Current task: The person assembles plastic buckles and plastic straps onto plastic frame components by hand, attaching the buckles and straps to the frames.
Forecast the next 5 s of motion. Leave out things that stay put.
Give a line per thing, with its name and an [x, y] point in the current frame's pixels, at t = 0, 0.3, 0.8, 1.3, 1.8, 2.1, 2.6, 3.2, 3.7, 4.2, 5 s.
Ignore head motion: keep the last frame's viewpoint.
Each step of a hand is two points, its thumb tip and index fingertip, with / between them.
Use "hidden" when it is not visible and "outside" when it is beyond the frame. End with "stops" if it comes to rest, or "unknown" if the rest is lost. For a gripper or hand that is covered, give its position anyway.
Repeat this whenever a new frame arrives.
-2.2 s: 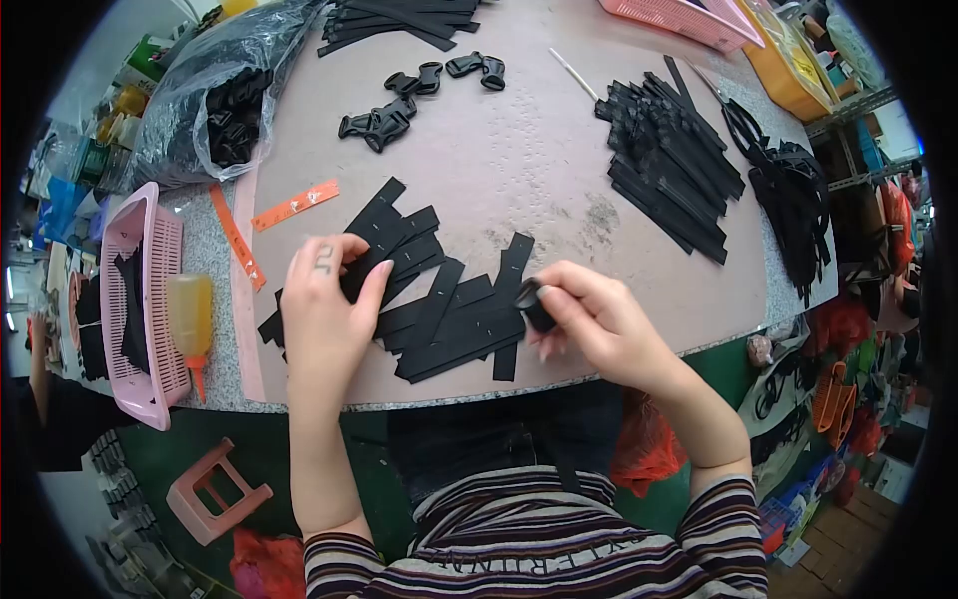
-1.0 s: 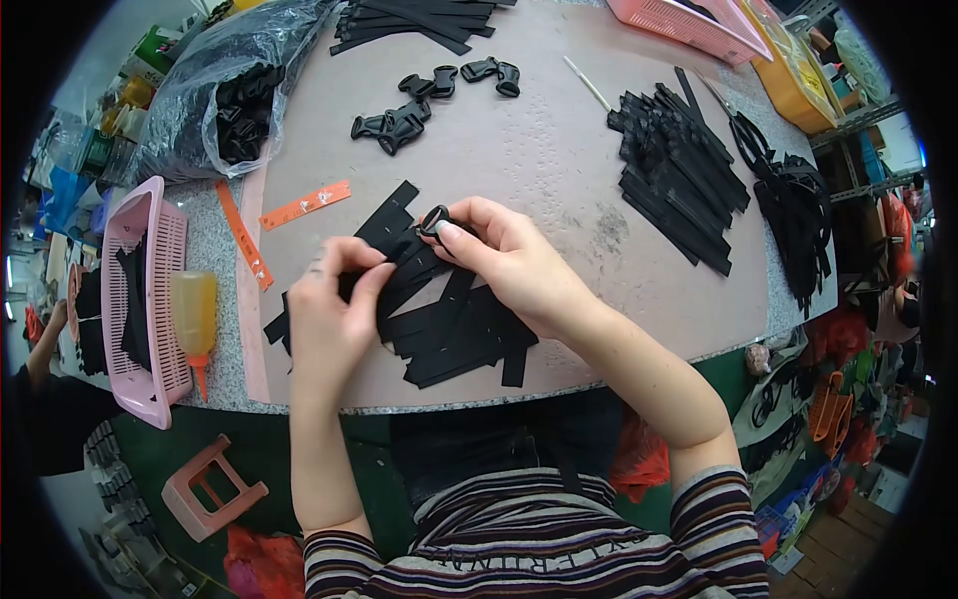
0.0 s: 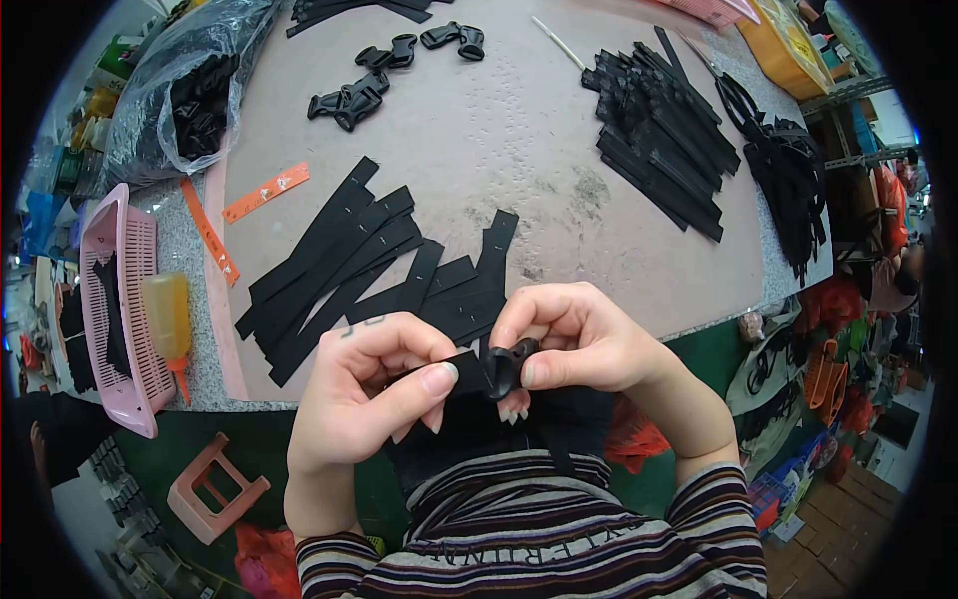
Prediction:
black plastic buckle: [509, 367] [509, 382] [507, 381] [517, 347] [499, 369] [510, 355] [498, 357] [504, 403] [501, 417] [516, 403] [605, 279]
black webbing strap: [461, 374] [479, 391] [475, 395] [418, 379] [437, 398] [432, 384] [439, 376] [426, 413] [425, 420] [449, 423] [608, 327]
left hand: [448, 368]/[453, 365] [464, 382]/[477, 382] [463, 395]/[470, 389] [418, 380]/[413, 373] [459, 375]/[454, 353] [447, 380]/[452, 345] [463, 370]/[461, 341] [465, 424]/[445, 407] [464, 439]/[448, 425] [470, 435]/[463, 429] [467, 329]/[432, 313]
right hand: [523, 371]/[494, 355] [523, 385]/[494, 369] [522, 393]/[498, 369] [519, 367]/[511, 345] [487, 390]/[504, 356] [503, 374]/[511, 345] [504, 371]/[493, 344] [508, 419]/[488, 395] [508, 430]/[484, 408] [516, 414]/[493, 408] [622, 293]/[585, 312]

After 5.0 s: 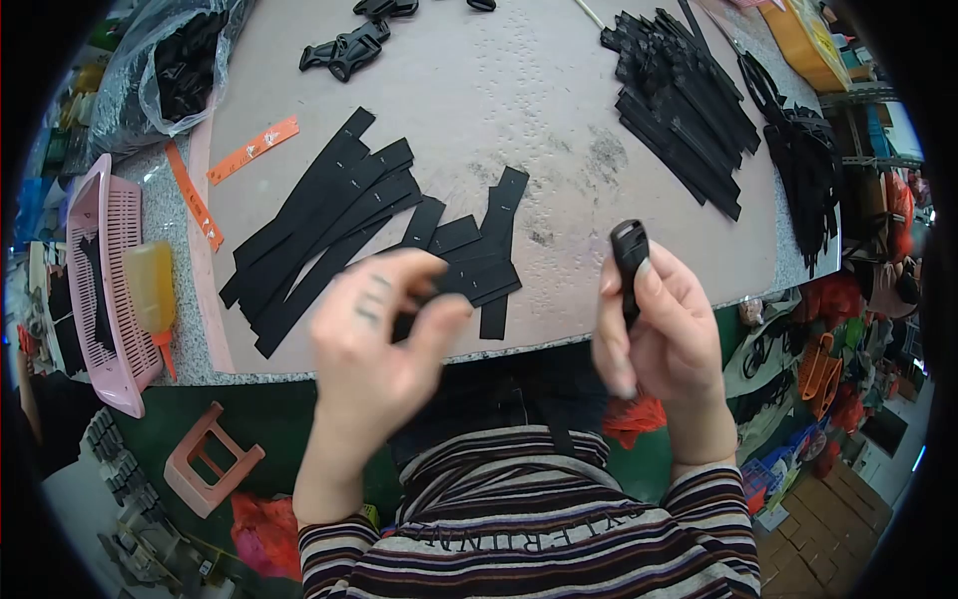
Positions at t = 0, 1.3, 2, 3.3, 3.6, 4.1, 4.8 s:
black plastic buckle: [630, 249] [500, 291] [503, 310] [502, 304] [514, 269] [523, 255] [528, 246]
black webbing strap: [632, 302] [560, 354] [563, 363] [552, 364] [551, 338] [553, 325] [553, 318]
black webbing strap: [416, 240] [414, 290] [408, 300] stops
left hand: [471, 297]/[431, 278] [411, 297]/[413, 280] [398, 307]/[400, 290] [399, 310]/[400, 291] unknown
right hand: [648, 266]/[607, 285] [604, 197]/[460, 287] [611, 207]/[469, 314] [591, 216]/[462, 299] [584, 213]/[475, 272] [587, 212]/[488, 258] [590, 207]/[491, 246]

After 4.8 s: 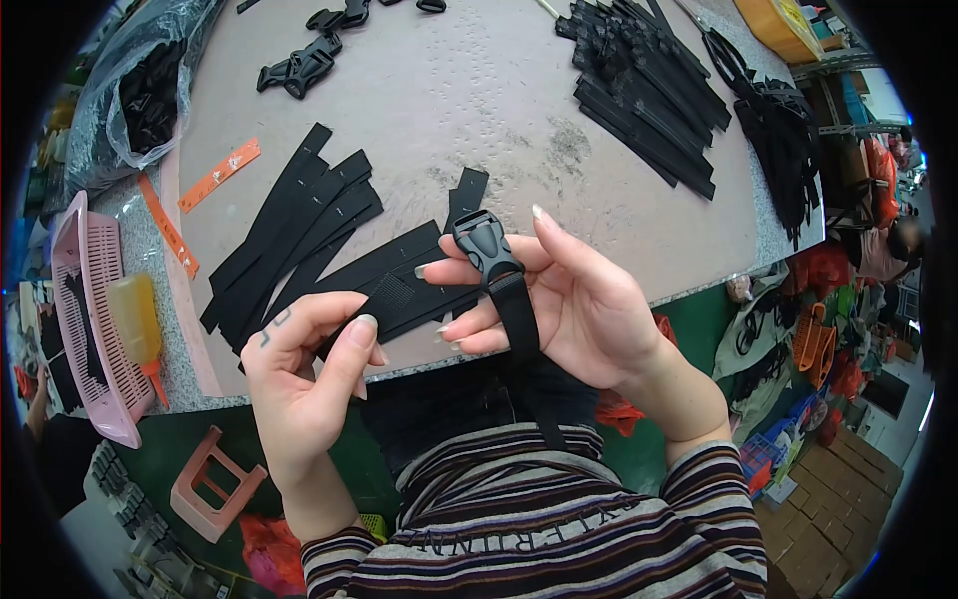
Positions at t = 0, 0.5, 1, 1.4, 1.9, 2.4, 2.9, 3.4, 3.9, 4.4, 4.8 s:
black plastic buckle: [486, 247] [482, 248] [481, 240] [480, 240] [480, 247] [472, 326] [471, 320] [473, 315] [466, 322] [474, 327] [469, 333]
black webbing strap: [518, 317] [512, 321] [505, 318] [502, 317] [508, 322] [537, 343] [532, 340] [531, 344] [524, 346] [523, 359] [520, 357]
black webbing strap: [374, 311] [377, 310] [380, 313] [383, 315] [381, 318] [384, 332] [311, 332] [371, 377] [382, 414] [393, 398] [397, 394]
left hand: [367, 324]/[367, 304] [366, 323]/[370, 306] [370, 326]/[373, 306] [375, 327]/[378, 310] [377, 329]/[378, 312] [397, 339]/[383, 305] [264, 363]/[341, 288] [421, 349]/[401, 312] [413, 339]/[411, 323] [405, 349]/[398, 329] [425, 355]/[412, 334]
right hand: [547, 201]/[450, 250] [550, 201]/[447, 250] [555, 197]/[445, 240] [555, 197]/[444, 241] [540, 208]/[443, 244] [482, 343]/[467, 339] [480, 342]/[475, 339] [473, 343]/[472, 329] [468, 346]/[471, 323] [470, 351]/[478, 321] [474, 363]/[479, 336]

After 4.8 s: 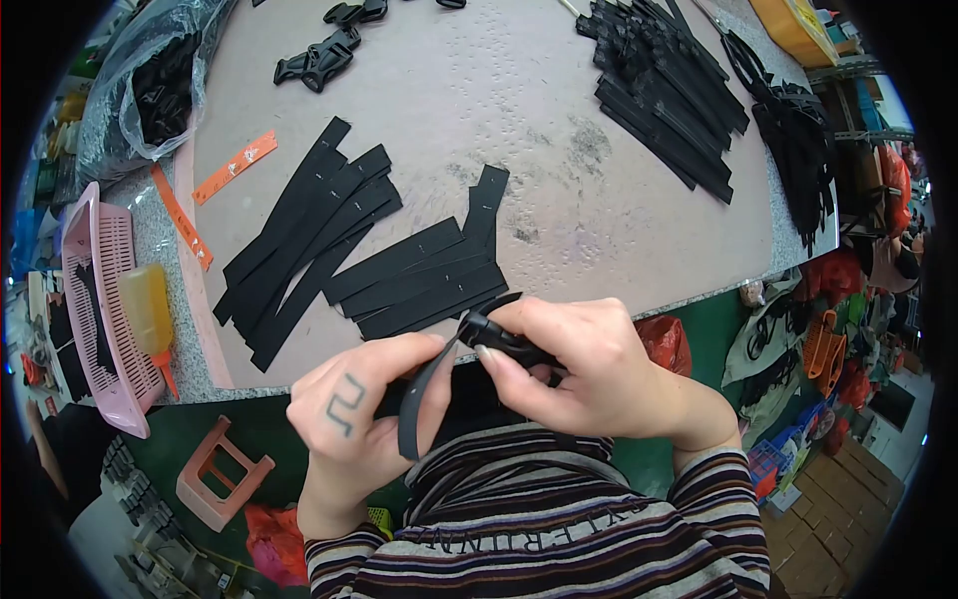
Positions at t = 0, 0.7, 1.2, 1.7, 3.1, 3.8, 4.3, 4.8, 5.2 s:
black plastic buckle: [488, 332] [499, 349] [481, 347] [474, 347] [487, 362] [513, 385] [512, 379] [522, 402] [508, 402]
black webbing strap: [539, 358] [550, 362] [533, 367] [525, 368] [548, 374] [567, 372] [574, 377] [581, 383] [568, 401]
black webbing strap: [415, 392] [436, 357] [420, 360] [430, 351] [450, 364] [454, 364] [447, 356] [460, 380] [418, 419]
left hand: [443, 353]/[431, 332] [466, 365]/[424, 359] [449, 341]/[423, 354] [460, 353]/[430, 363] [460, 367]/[460, 316] [447, 348]/[435, 332] [423, 331]/[408, 327] [429, 351]/[412, 348] [463, 417]/[430, 408]
right hand: [493, 363]/[498, 335] [501, 378]/[510, 349] [491, 380]/[486, 342] [484, 380]/[485, 349] [502, 388]/[485, 357] [526, 407]/[509, 380] [522, 397]/[513, 379] [530, 428]/[512, 394] [509, 431]/[513, 392]

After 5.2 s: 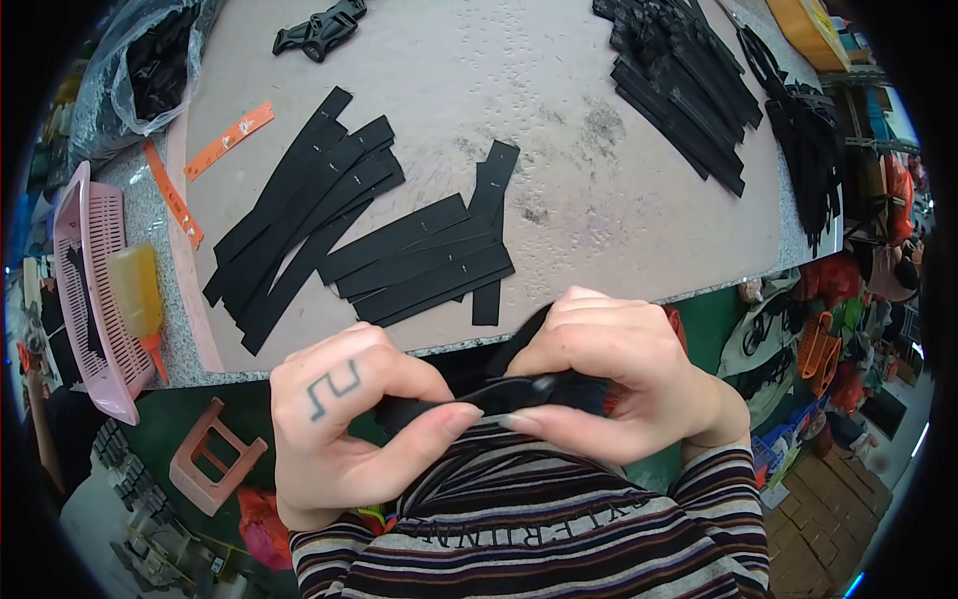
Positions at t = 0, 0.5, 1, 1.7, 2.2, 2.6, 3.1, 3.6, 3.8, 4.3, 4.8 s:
black plastic buckle: [516, 394] [546, 386] [541, 392] hidden hidden hidden hidden hidden hidden hidden hidden
black webbing strap: [581, 394] [588, 378] [608, 372] hidden hidden hidden hidden hidden hidden hidden hidden
black webbing strap: [419, 410] [456, 391] [458, 390] hidden hidden hidden hidden hidden hidden hidden hidden
black plastic buckle: [329, 39] [329, 39] [329, 39] [329, 39] [384, 58] [442, 175] [454, 180] [445, 225] [465, 218] [456, 244] [471, 296]
black webbing strap: hidden hidden hidden [304, 199] [281, 205] [282, 191] [315, 247] [365, 281] [364, 261] [370, 293] [347, 309]
left hand: [468, 409]/[432, 399] [456, 382]/[424, 381] [502, 400]/[475, 387] [475, 339]/[492, 312] [298, 216]/[289, 205] [300, 211]/[276, 209] [344, 226]/[342, 194] [386, 241]/[385, 210] [372, 256]/[384, 209] [390, 254]/[400, 214] [406, 308]/[399, 239]
right hand: [517, 425]/[522, 383] [525, 424]/[518, 385] [561, 422]/[536, 390] [629, 43]/[627, 17] [378, 76]/[386, 54] [436, 184]/[426, 170] [449, 198]/[443, 179] [437, 243]/[449, 208] [452, 242]/[464, 204] [446, 260]/[459, 226] [478, 312]/[454, 273]

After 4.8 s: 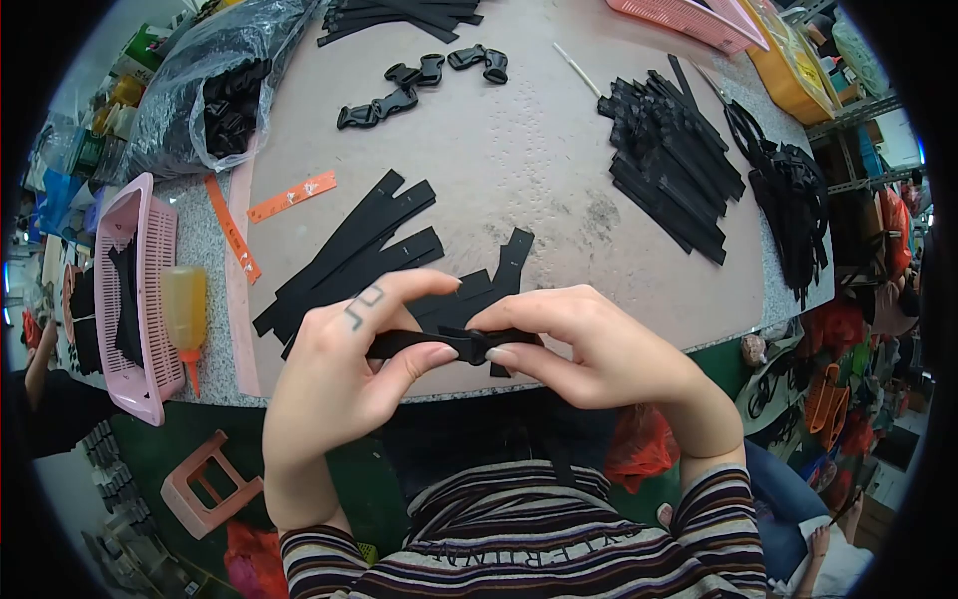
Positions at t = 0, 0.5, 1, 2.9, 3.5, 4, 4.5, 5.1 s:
black plastic buckle: [494, 344] [502, 357] [513, 378] [521, 376] [545, 294] [676, 196] hidden hidden
black webbing strap: [407, 343] [416, 360] [418, 387] [528, 423] [562, 326] [710, 307] hidden hidden
black padded harness frame with buckles: hidden hidden hidden [836, 67] [815, 64] [843, 190] [647, 302] [680, 331]
left hand: [448, 348]/[447, 299] [439, 373]/[445, 347] [454, 397]/[456, 372] [520, 436]/[515, 443] [556, 347]/[545, 367] [688, 294]/[685, 200] [508, 297]/[570, 205] [516, 336]/[596, 234]
right hand: [500, 354]/[484, 326] [505, 370]/[489, 343] [518, 391]/[492, 370] [792, 94]/[779, 89] [847, 95]/[842, 89] [894, 338]/[879, 253] [717, 391]/[673, 357] [704, 405]/[678, 359]

